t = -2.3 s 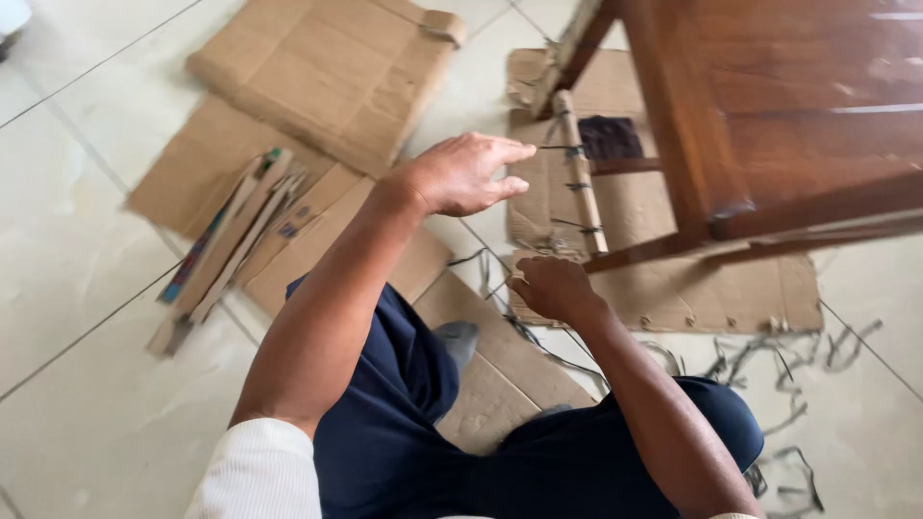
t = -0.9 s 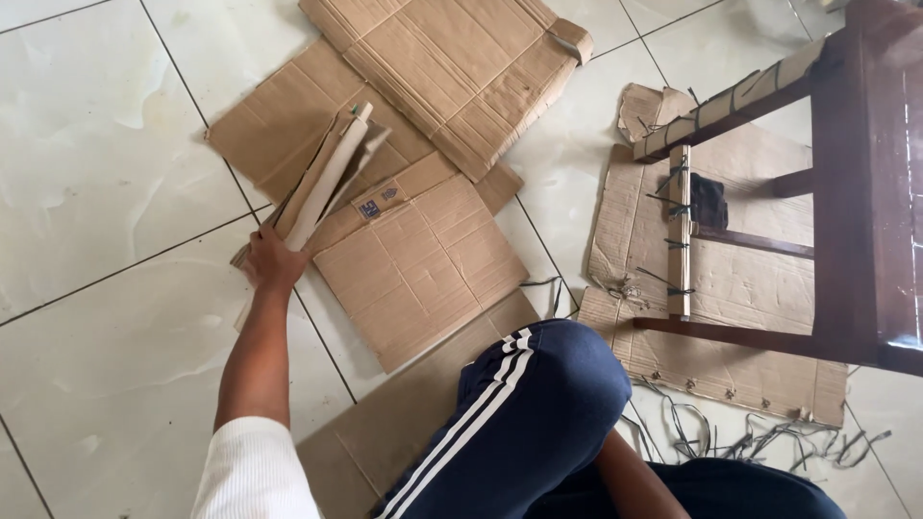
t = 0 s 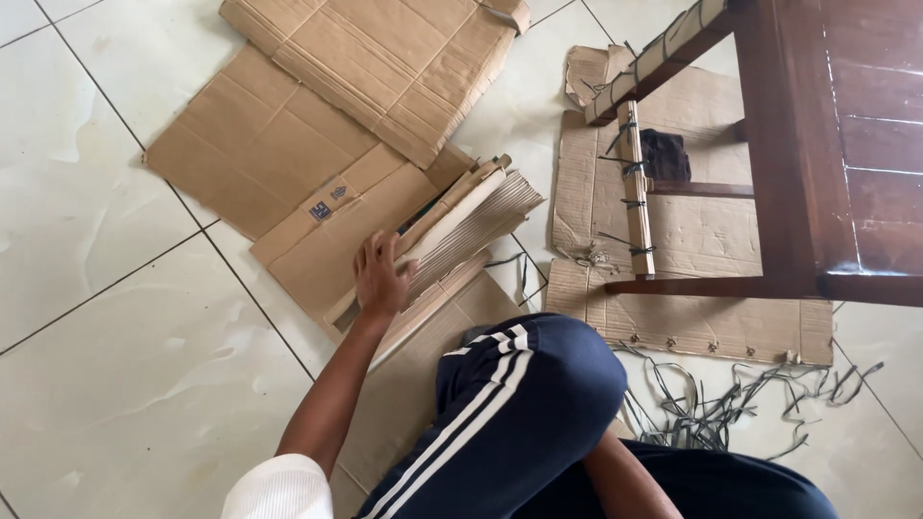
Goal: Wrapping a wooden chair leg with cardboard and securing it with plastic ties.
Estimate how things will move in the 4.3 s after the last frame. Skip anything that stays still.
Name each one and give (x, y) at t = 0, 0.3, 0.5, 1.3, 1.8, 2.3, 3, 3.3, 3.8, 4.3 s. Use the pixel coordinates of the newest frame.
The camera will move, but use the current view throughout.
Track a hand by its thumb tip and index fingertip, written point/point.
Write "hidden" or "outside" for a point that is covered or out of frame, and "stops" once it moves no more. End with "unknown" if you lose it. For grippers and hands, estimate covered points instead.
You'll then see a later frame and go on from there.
bundle of cardboard strips: (430, 238) (499, 211) stops
curled cardboard piece: (464, 231) (471, 230) (473, 238) (668, 333) (744, 370) (752, 346) (702, 306) (717, 306) (723, 306) (730, 309)
left hand: (414, 263)/(395, 235) (420, 273)/(431, 257) (448, 288)/(445, 259) (566, 276)/(574, 266) (665, 307)/(668, 306) (665, 344)/(672, 330) (687, 309)/(692, 259) (700, 314)/(721, 253) (745, 333)/(734, 282) (769, 338)/(757, 275)
right hand: (554, 403)/(548, 381) (505, 376)/(502, 354) (508, 381)/(506, 358) (660, 348)/(658, 330) (775, 399)/(767, 401) (774, 397)/(765, 366) (713, 318)/(731, 305) (699, 321)/(719, 301) (689, 320)/(732, 297) (694, 319)/(730, 300)

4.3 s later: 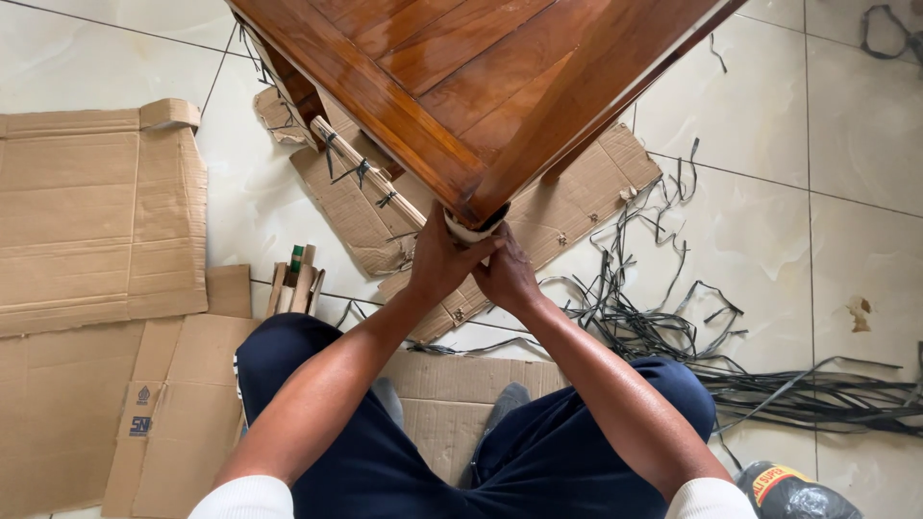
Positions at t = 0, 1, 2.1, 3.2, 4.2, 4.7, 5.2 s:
black plastic tie: hidden hidden (523, 330) (547, 294) (496, 220) (468, 227) (438, 235)
left hand: (501, 242)/(461, 194) (488, 251)/(416, 190) (513, 363)/(506, 342) (523, 303)/(520, 305) (471, 237)/(445, 199) (444, 241)/(444, 202) (423, 211)/(432, 210)
right hand: (469, 257)/(483, 218) (484, 277)/(515, 232) (543, 313)/(540, 304) (575, 288)/(573, 283) (490, 223)/(485, 210) (451, 250)/(469, 206) (449, 248)/(465, 211)

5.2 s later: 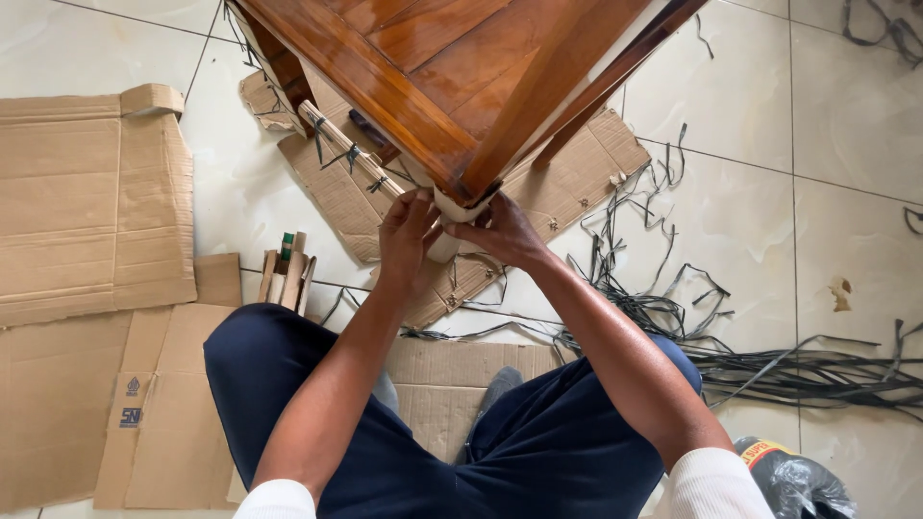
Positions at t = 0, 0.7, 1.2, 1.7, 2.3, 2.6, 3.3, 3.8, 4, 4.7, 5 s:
black plastic tie: (437, 219) (423, 215) (438, 218) (446, 224) (451, 231) (458, 237) (456, 241) (458, 238) (457, 234) (459, 250) (456, 243)
left hand: (421, 194)/(430, 194) (435, 220)/(437, 218) (437, 226)/(434, 231) (440, 233)/(436, 237) (443, 238)/(443, 231) (453, 249)/(453, 239) (465, 269)/(467, 252) (427, 229)/(420, 221) (446, 233)/(447, 229) (446, 236)/(447, 243) (457, 259)/(463, 264)
right hand: (448, 232)/(463, 195) (446, 228)/(472, 192) (455, 229)/(496, 203) (455, 224)/(484, 208) (462, 228)/(482, 213) (478, 228)/(476, 230) (463, 236)/(462, 239) (460, 240)/(460, 241) (458, 240)/(460, 243) (463, 249)/(467, 249) (460, 240)/(458, 241)

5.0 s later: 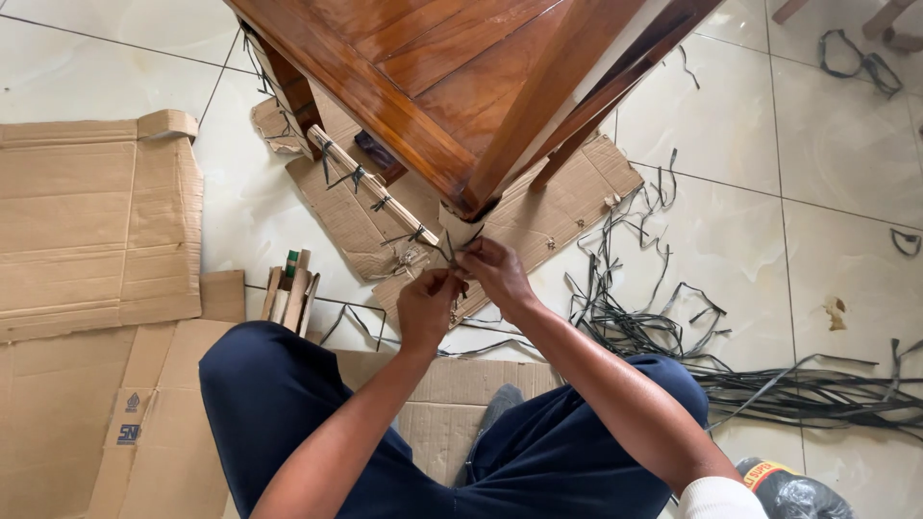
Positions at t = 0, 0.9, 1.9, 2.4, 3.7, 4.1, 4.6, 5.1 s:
black plastic tie: (454, 259) (454, 255) (453, 251) (452, 251) (459, 250) (463, 243) stops
left hand: (456, 274)/(461, 279) (437, 262)/(434, 254) (442, 262)/(444, 267) (438, 258)/(437, 246) (451, 261)/(446, 252) (442, 254)/(439, 253) (429, 248)/(427, 247) (443, 268)/(442, 263)
right hand: (458, 256)/(457, 257) (456, 260)/(455, 261) (462, 261)/(458, 251) (458, 263)/(460, 256) (468, 260)/(467, 250) (484, 244)/(485, 241) (482, 238)/(482, 235) (477, 248)/(473, 246)

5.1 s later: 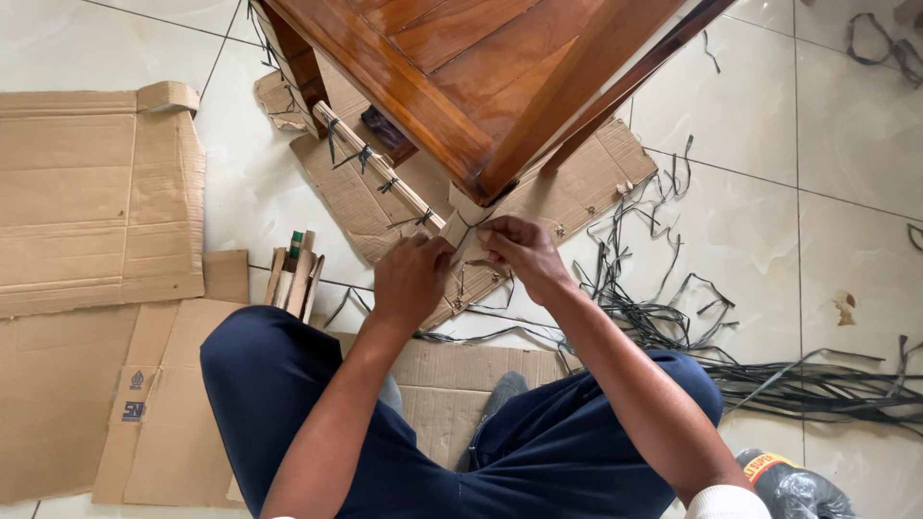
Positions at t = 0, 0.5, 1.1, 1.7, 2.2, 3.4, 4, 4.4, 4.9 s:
black plastic tie: (470, 228) (461, 231) (471, 233) (470, 231) (471, 229) (463, 230) (461, 233) (462, 239) (473, 248)
left hand: (449, 257)/(448, 252) (454, 244)/(454, 242) (460, 247)/(464, 234) (458, 242)/(458, 234) (459, 242)/(459, 232) (459, 241)/(460, 238) (446, 229)/(449, 230) (446, 225)/(447, 226) (466, 241)/(452, 237)
right hand: (484, 237)/(480, 234) (468, 248)/(462, 238) (474, 251)/(471, 241) (478, 245)/(484, 239) (473, 244)/(473, 235) (472, 248)/(462, 243) (476, 253)/(474, 246) (474, 265)/(475, 259) (478, 291)/(483, 293)

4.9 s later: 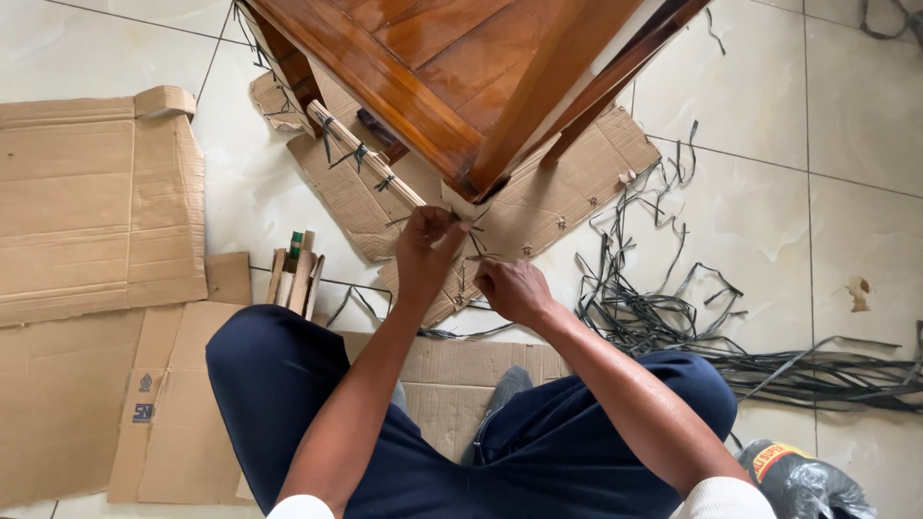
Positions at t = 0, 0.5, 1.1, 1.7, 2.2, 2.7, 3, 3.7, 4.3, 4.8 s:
black plastic tie: hidden (500, 264) (501, 261) (487, 244) (453, 218) (456, 214) (458, 220) (469, 233) stops
left hand: (464, 224)/(450, 221) (471, 249)/(455, 247) (474, 309)/(465, 299) (462, 271)/(458, 264) (440, 218)/(447, 173) (446, 213)/(445, 212) (452, 229)/(450, 232) (471, 239)/(472, 246) (469, 250)/(467, 246) (463, 253)/(462, 247)
right hand: (478, 275)/(484, 277) (537, 263)/(536, 270) (508, 313)/(510, 288) (507, 259)/(509, 247) (510, 218)/(505, 205) (504, 221)/(497, 215) (499, 230)/(497, 228) (469, 257)/(468, 254) (474, 241)/(475, 235) (470, 239)/(474, 243)

